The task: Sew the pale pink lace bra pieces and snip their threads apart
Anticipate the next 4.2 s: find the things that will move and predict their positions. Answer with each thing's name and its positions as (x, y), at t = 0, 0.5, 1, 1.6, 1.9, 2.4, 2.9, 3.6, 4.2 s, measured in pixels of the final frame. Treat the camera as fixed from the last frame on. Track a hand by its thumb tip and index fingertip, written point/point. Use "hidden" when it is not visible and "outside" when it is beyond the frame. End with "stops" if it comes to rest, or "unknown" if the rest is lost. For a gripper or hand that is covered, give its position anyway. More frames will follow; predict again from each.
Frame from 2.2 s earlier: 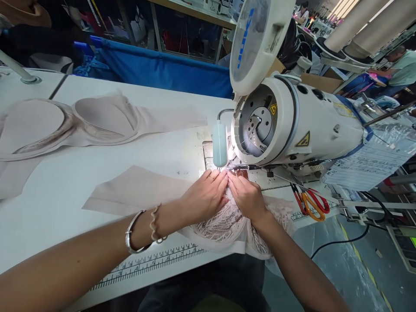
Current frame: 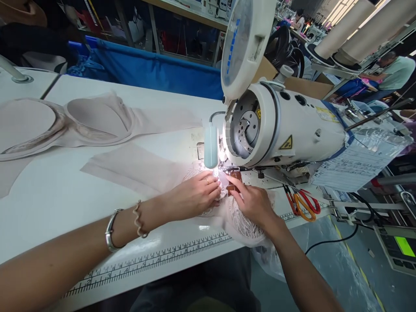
pale pink lace bra piece: (221, 201) (221, 196) (221, 192) (223, 190) (223, 189) (223, 186) (223, 183) (221, 178) (218, 175)
left hand: (220, 200)/(220, 198) (221, 202)/(218, 190) (221, 201)/(217, 185) (222, 201)/(217, 186) (222, 200)/(218, 184) (222, 198)/(218, 182) (221, 193)/(218, 177) (209, 183)/(217, 184) (210, 174)/(214, 179)
right hand: (233, 190)/(228, 180) (232, 182)/(222, 175) (235, 179)/(221, 175) (241, 187)/(229, 181) (239, 185)/(223, 177) (243, 181)/(234, 174) unknown

